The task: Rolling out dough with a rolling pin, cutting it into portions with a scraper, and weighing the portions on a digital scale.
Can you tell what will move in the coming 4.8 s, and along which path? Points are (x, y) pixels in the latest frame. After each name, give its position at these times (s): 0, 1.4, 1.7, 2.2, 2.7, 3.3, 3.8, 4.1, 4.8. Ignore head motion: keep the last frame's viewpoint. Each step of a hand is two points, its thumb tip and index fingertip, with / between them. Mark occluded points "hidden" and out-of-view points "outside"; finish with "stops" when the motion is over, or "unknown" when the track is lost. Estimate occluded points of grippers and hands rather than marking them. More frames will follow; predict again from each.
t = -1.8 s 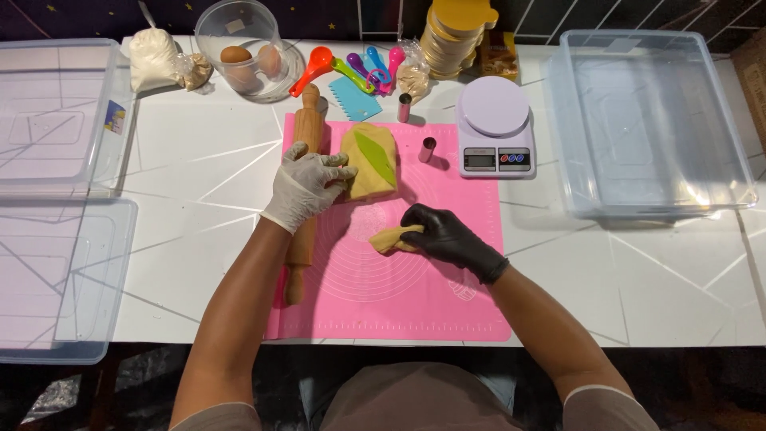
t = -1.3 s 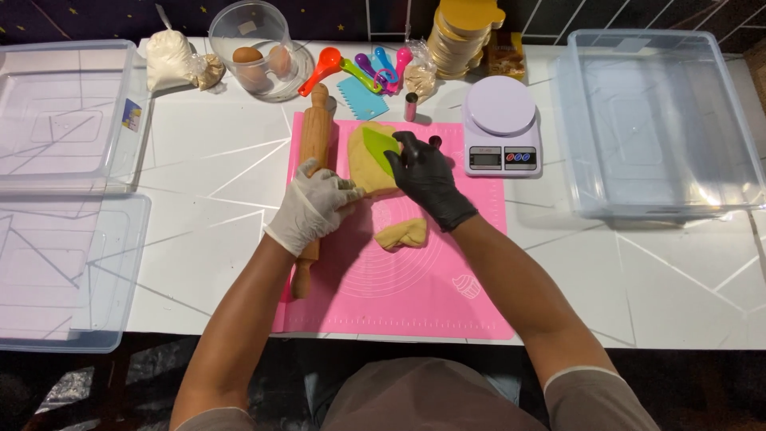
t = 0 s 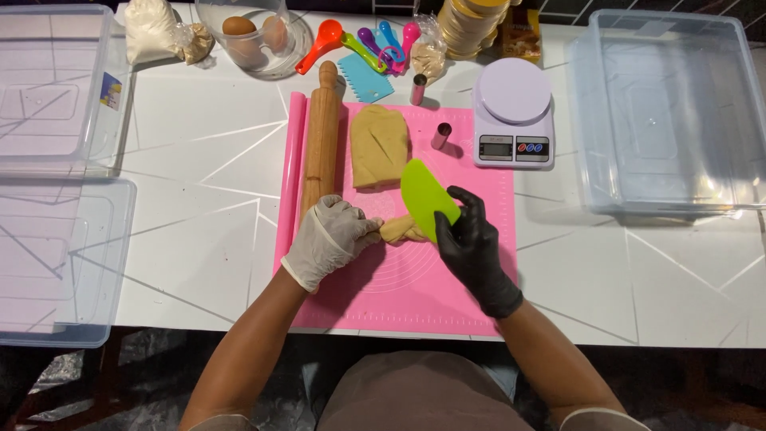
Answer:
small dough portion: (402, 230) (416, 228) (401, 238) (401, 238) (409, 231) (404, 238) (404, 238) (409, 231) (516, 100)
green dough scraper: (427, 200) (399, 236) (408, 225) (395, 186) (384, 152) (386, 149) (366, 154) (377, 162) (377, 162)
left hand: (380, 242)/(371, 234) (381, 243)/(373, 234) (362, 210)/(358, 212) (349, 172)/(347, 177) (345, 191)/(347, 171) (356, 195)/(354, 177) (355, 201)/(356, 185) (353, 194)/(354, 179) (348, 186)/(348, 170)
right hand: (432, 217)/(446, 197) (413, 262)/(407, 225) (421, 231)/(413, 195) (382, 175)/(363, 142) (414, 231)/(410, 204) (384, 169)/(396, 152) (373, 176)/(378, 176) (405, 231)/(409, 189) (527, 103)/(530, 98)

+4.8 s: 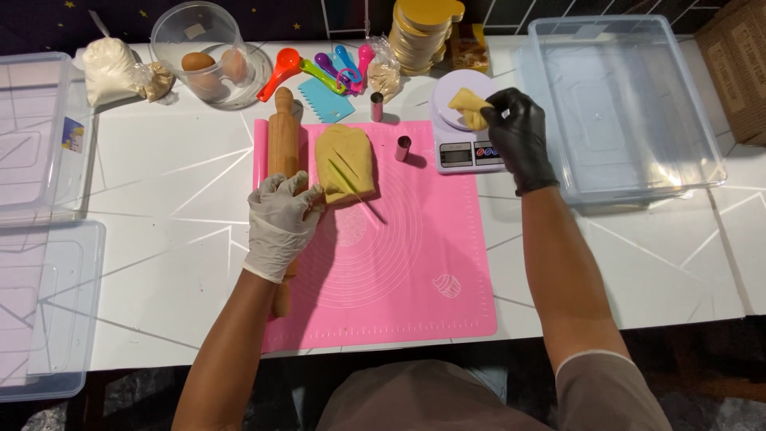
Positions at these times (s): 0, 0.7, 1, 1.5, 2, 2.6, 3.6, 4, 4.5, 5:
small dough portion: (470, 108) (476, 100) (476, 100) (476, 100) (471, 98) (404, 223) (407, 224) (410, 221) (413, 215) (404, 224)
green dough scraper: (346, 180) (346, 180) (346, 180) (346, 180) (346, 180) (346, 180) (413, 220) (400, 224) (403, 227) (404, 215)
left hand: (320, 205)/(319, 189) (318, 207)/(318, 194) (318, 206)/(317, 195) (318, 205)/(317, 197) (318, 205)/(317, 201) (317, 208)/(318, 199) (381, 242)/(372, 230) (390, 244)/(384, 233) (395, 239)/(387, 229) (383, 231)/(375, 227)
right hand: (482, 110)/(484, 105) (437, 231)/(442, 234) (436, 231)/(441, 233) (447, 206)/(448, 204) (474, 109)/(490, 93) (413, 213)/(407, 202) (419, 234)/(426, 243) (410, 242)/(413, 241) (408, 245)/(411, 252) (402, 231)/(408, 242)

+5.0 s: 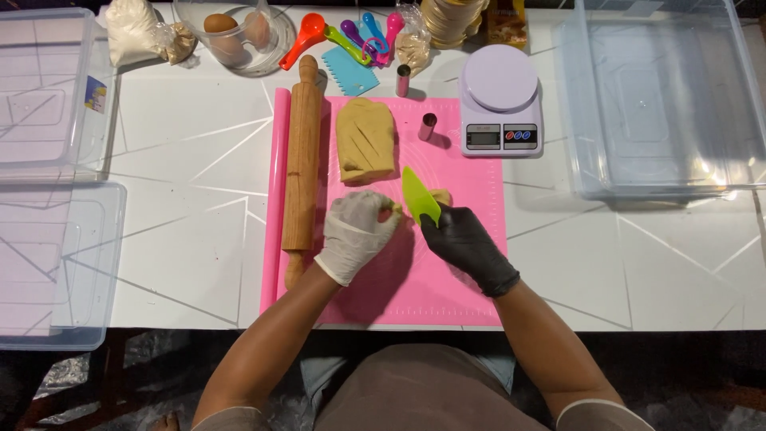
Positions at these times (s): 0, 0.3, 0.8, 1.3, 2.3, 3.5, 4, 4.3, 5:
small dough portion: (438, 199) (438, 199) (429, 206) (423, 210) (506, 78) (506, 78) (500, 76) (483, 111) hidden
green dough scraper: (420, 199) (404, 165) (383, 154) (363, 144) (363, 144) (363, 144) (363, 144) (363, 144) (362, 124)
left hand: (398, 214)/(390, 209) (344, 162)/(340, 159) (347, 158)/(337, 155) (342, 168)/(341, 155) (334, 191)/(334, 175) (336, 192)/(332, 182) (335, 191)/(331, 184) (335, 192)/(332, 184) (349, 207)/(346, 198)
right hand: (417, 215)/(423, 227) (410, 180)/(418, 177) (357, 145)/(364, 146) (433, 202)/(426, 174) (524, 121)/(524, 127) (502, 167)/(503, 170) (499, 85)/(514, 76) (488, 116)/(495, 111) (363, 133)/(371, 134)

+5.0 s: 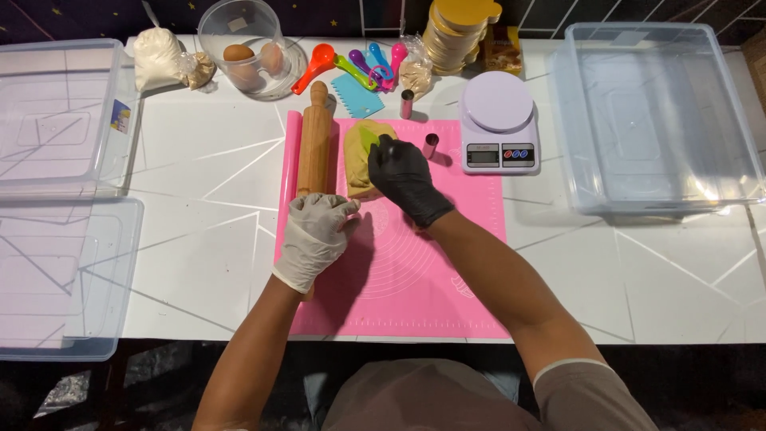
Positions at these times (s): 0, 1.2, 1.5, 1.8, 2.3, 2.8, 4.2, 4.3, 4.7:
small dough portion: hidden (429, 218) (429, 218) (429, 218) (429, 218) (429, 218) (507, 102) (511, 101) (515, 100)
green dough scraper: (371, 142) (424, 220) (436, 214) (425, 219) (419, 220) (375, 143) (385, 153) stops
left hand: (357, 221)/(355, 212) (367, 226)/(367, 217) (365, 225)/(364, 216) (361, 228)/(363, 216) (358, 228)/(359, 215) (361, 236)/(363, 223) (353, 188)/(354, 164) (354, 190)/(354, 167) (354, 243)/(351, 221)
right hand: (372, 151)/(379, 152) (438, 237)/(435, 226) (442, 226)/(443, 232) (434, 238)/(437, 236) (422, 224)/(425, 229) (383, 149)/(387, 146) (513, 101)/(517, 96) (523, 102)/(523, 92) (527, 229)/(525, 224)

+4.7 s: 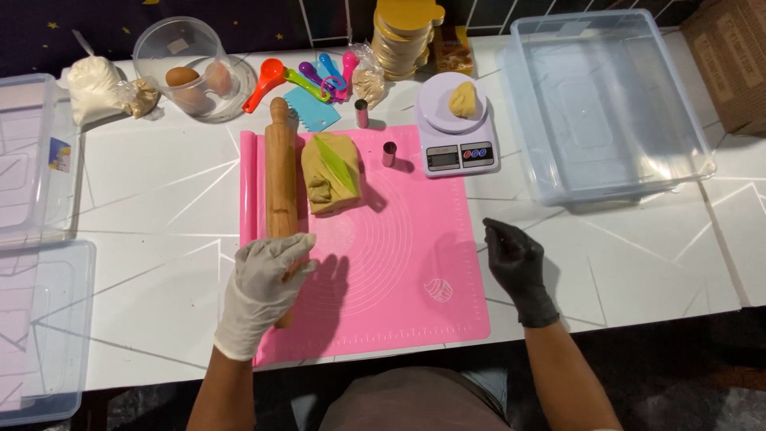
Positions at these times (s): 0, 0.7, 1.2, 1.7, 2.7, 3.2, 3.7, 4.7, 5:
small dough portion: (463, 99) (463, 99) (463, 99) (460, 93) (402, 242) (413, 292) (411, 257) (402, 242) (402, 242)
wooden rolling pin: (281, 208) (287, 209) (289, 206) (291, 205) (273, 211) (275, 215) (382, 227) (410, 260) (398, 243)
left hand: (318, 261)/(311, 239) (307, 266)/(284, 229) (305, 288)/(280, 250) (298, 299)/(278, 265) (300, 250)/(278, 232) (270, 306)/(244, 259) (324, 284)/(322, 236) (340, 248)/(335, 247) (328, 208)/(323, 216)
right hand: (490, 227)/(487, 222) (482, 232)/(478, 230) (484, 184)/(480, 180) (466, 90)/(473, 97) (404, 255)/(398, 230) (423, 277)/(396, 269) (428, 255)/(411, 242) (471, 238)/(484, 242) (467, 213)/(482, 224)

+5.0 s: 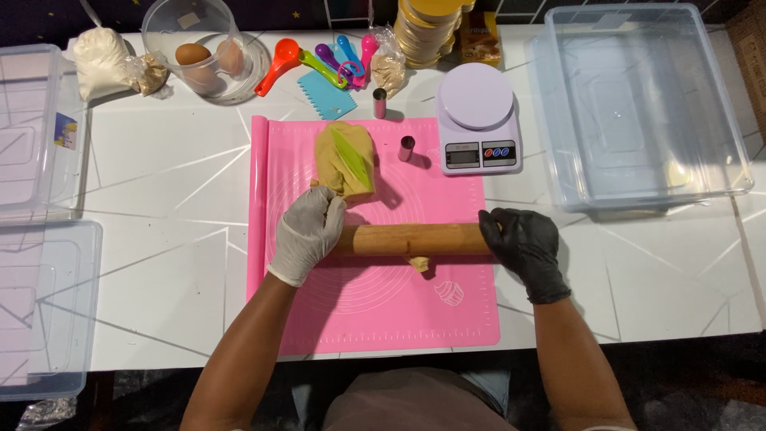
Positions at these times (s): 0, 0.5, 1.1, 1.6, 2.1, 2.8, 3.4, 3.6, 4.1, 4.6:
small dough portion: (419, 260) (419, 260) (419, 260) (419, 260) (420, 225) (418, 207) (418, 231) (418, 231) (418, 231) (418, 220)
wooden rolling pin: (408, 241) (420, 245) (429, 289) (421, 254) (411, 219) (411, 204) (420, 256) (419, 275) (420, 276) (412, 222)
left hand: (338, 203)/(332, 210) (358, 226)/(348, 215) (365, 306)/(365, 272) (350, 235)/(339, 197) (321, 164)/(286, 140) (313, 144)/(277, 126) (354, 245)/(328, 208) (356, 283)/(336, 244) (359, 286)/(331, 239) (339, 189)/(297, 157)
right hand: (483, 216)/(498, 228) (487, 225)/(488, 219) (493, 300)/(499, 276) (476, 232)/(494, 194) (474, 163)/(500, 121) (476, 139)/(502, 101) (479, 252)/(486, 216) (480, 284)/(488, 253) (475, 285)/(487, 253) (468, 168)/(491, 125)

